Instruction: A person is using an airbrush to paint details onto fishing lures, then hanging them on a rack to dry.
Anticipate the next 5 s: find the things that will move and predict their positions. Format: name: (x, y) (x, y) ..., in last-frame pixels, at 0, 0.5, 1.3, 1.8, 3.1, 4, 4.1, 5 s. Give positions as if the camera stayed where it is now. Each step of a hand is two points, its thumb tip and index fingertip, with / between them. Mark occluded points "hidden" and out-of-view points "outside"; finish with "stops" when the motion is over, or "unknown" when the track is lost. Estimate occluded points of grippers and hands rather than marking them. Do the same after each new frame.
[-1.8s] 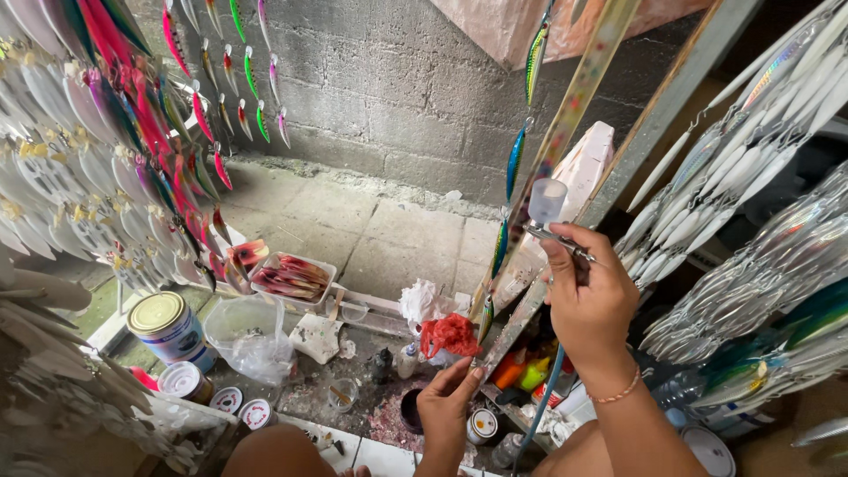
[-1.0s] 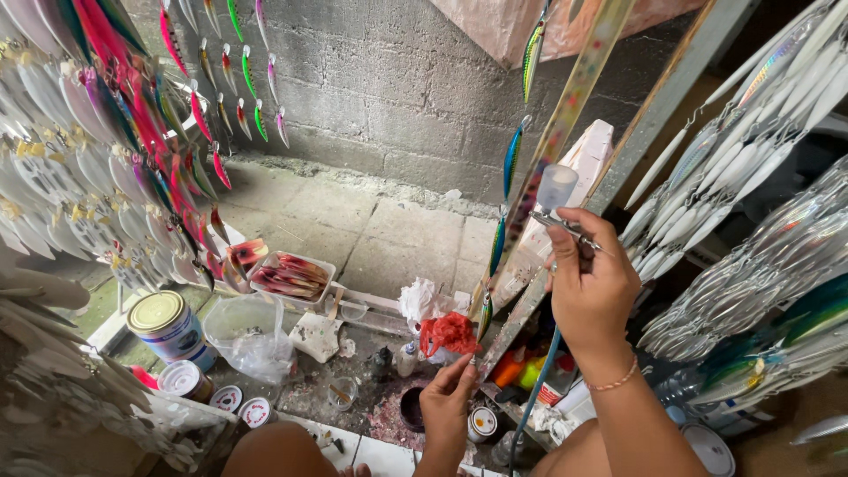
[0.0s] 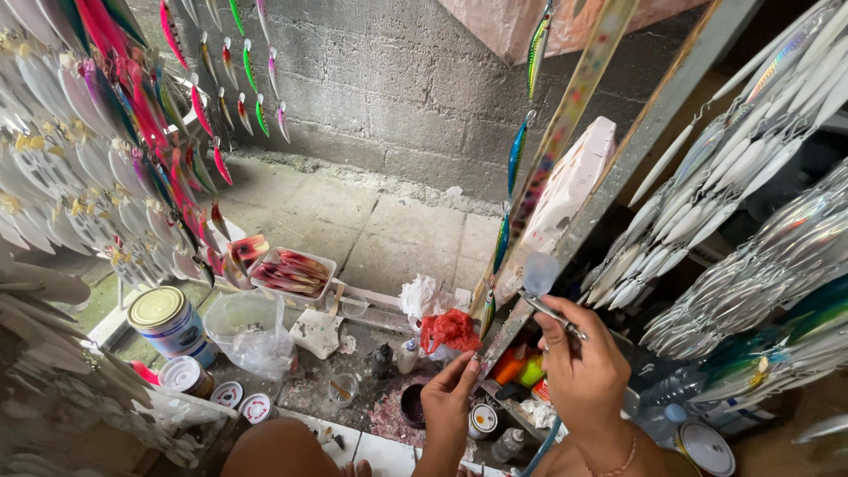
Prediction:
silver airbrush with clear paint cup: (547, 310) (547, 318) (572, 281) (547, 314) (544, 325) (543, 334) (545, 334) (544, 344)
left hand: (476, 366)/(472, 352) (478, 365)/(472, 350) (483, 367)/(475, 353) (477, 363)/(469, 349) (465, 372)/(469, 360) (452, 367)/(474, 368) (454, 366)/(473, 361) (469, 373)/(476, 364)
right hand: (544, 324)/(547, 303) (542, 335)/(550, 316) (564, 294)/(577, 283) (541, 331)/(552, 311) (537, 339)/(530, 325) (537, 343)/(529, 334) (538, 342)/(529, 333) (541, 361)/(545, 337)

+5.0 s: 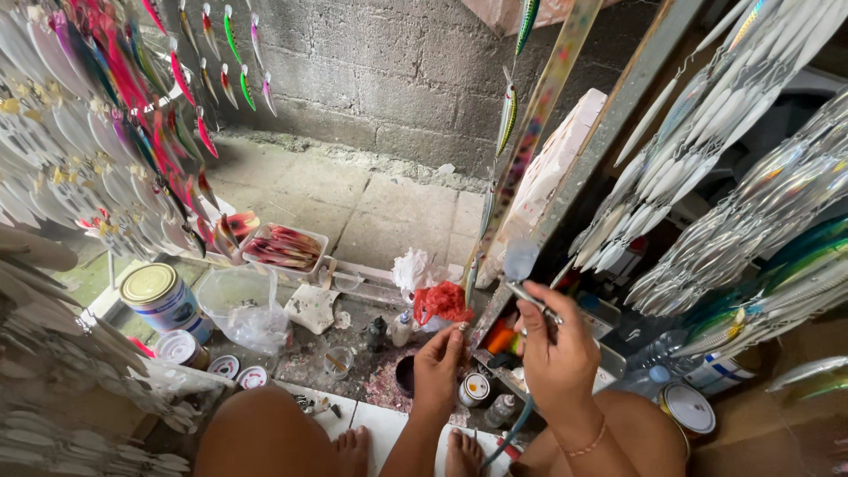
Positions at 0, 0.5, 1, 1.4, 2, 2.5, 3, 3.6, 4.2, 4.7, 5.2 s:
silver airbrush with clear paint cup: (529, 295) (540, 301) (517, 333) (529, 323) (530, 321) (542, 298) (547, 290) (540, 284) (524, 258) (539, 282) (528, 316)
right hand: (525, 312)/(530, 290) (535, 314)/(543, 295) (517, 346)/(522, 329) (527, 341)/(535, 322) (529, 336)/(538, 320) (539, 311)/(548, 293) (545, 303)/(550, 285) (533, 301)/(543, 283) (519, 270)/(523, 253) (535, 295)/(542, 275) (521, 332)/(532, 312)

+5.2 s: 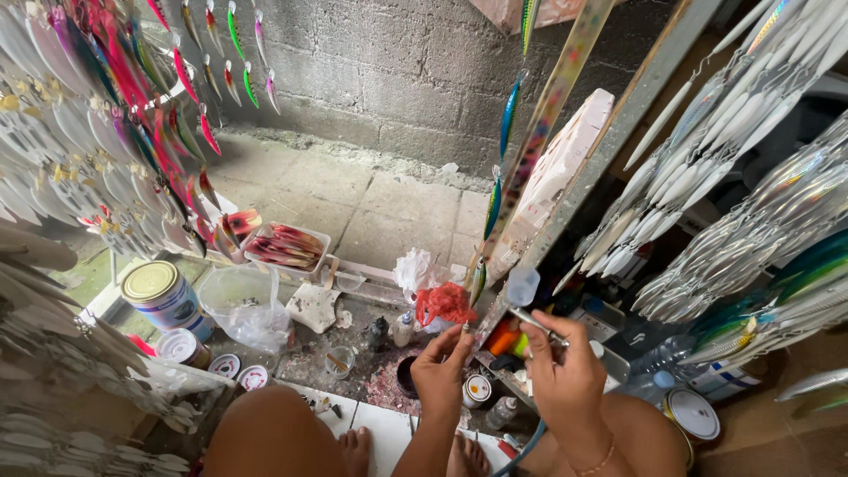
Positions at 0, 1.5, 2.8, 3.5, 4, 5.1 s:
silver airbrush with clear paint cup: (533, 322) (541, 315) (520, 344) (513, 341) (536, 300) (517, 343)
right hand: (525, 338)/(536, 318) (532, 333)/(547, 315) (521, 353)/(523, 339) (513, 352)/(514, 333) (531, 312)/(542, 298) (519, 354)/(520, 337)

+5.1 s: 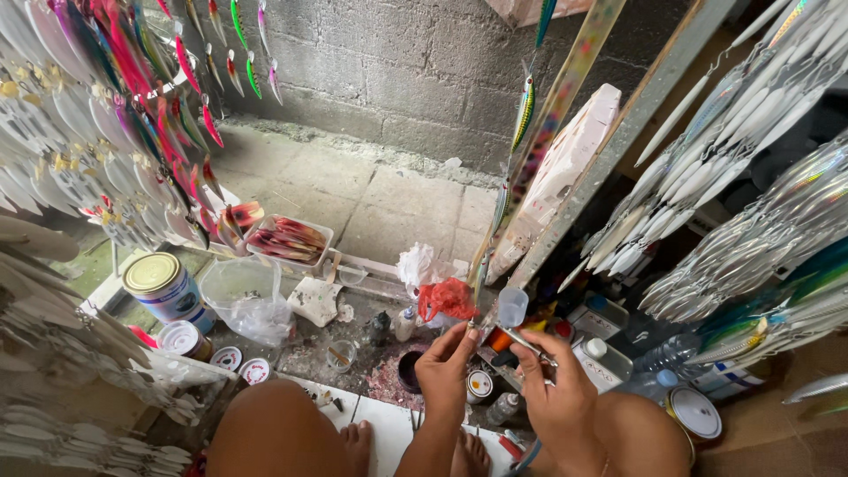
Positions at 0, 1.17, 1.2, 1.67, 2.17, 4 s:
silver airbrush with clear paint cup: (522, 341) (552, 301) (547, 310) (547, 289) (465, 250) hidden
chain of blue-green fishing lures: (510, 162) (504, 158) (505, 161) (503, 160) (479, 158) (480, 161)
thin wooden-handled hook tool: hidden (460, 337) (460, 338) (455, 344) (429, 325) (411, 328)
left hand: (473, 333)/(467, 323) (473, 335)/(462, 327) (471, 336)/(461, 327) (469, 337)/(459, 330) (434, 328)/(425, 324) (402, 325)/(411, 322)
right hand: (524, 352)/(526, 334) (546, 322)/(556, 301) (541, 329)/(555, 309) (539, 304)/(552, 278) (459, 253)/(465, 246) (437, 382)/(442, 401)

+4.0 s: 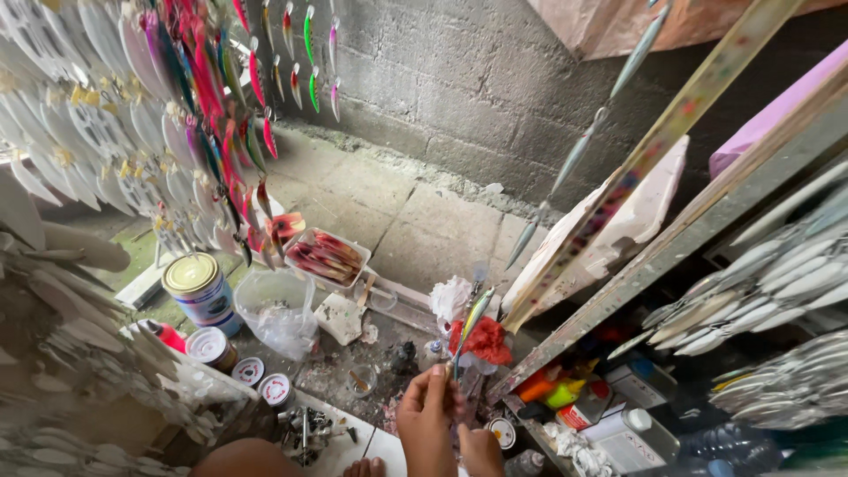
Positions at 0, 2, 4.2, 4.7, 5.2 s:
chain of blue-green fishing lures: (546, 207) (616, 152) hidden hidden outside
thin wooden-handled hook tool: (449, 376) (475, 388) hidden hidden outside
left hand: (440, 372)/(450, 369) (490, 381)/(482, 372) unknown
right hand: (462, 426)/(464, 447) (799, 50)/(798, 110) unknown

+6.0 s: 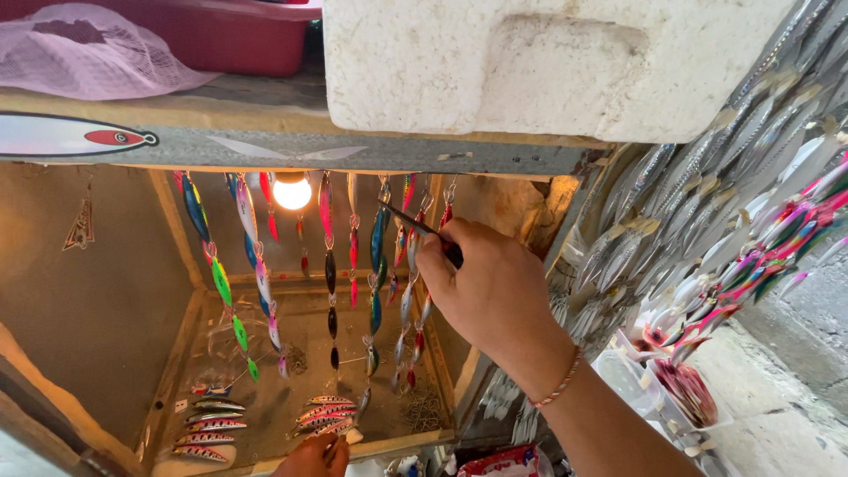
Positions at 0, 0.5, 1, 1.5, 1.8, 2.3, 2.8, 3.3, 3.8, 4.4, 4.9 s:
dark needle-nose pliers: (423, 229) (423, 225) (405, 415) (391, 403) stops
left hand: (347, 444)/(341, 452) (349, 443)/(342, 436) (347, 444)/(346, 441) (351, 444)/(347, 441) (352, 445)/(347, 438) (351, 445)/(347, 441) (344, 447)/(344, 445) (322, 450)/(326, 439) (340, 443)/(350, 429) (348, 430)/(339, 391) (333, 429)/(334, 411)
right hand: (431, 243)/(451, 273) (430, 238)/(448, 271) (415, 445)/(425, 444) (391, 422)/(403, 425) (393, 423)/(405, 425) (394, 417)/(405, 421) (397, 418)/(404, 418) (394, 417)/(402, 421) (391, 419)/(398, 422) (393, 418)/(402, 423) (397, 419)/(405, 423)

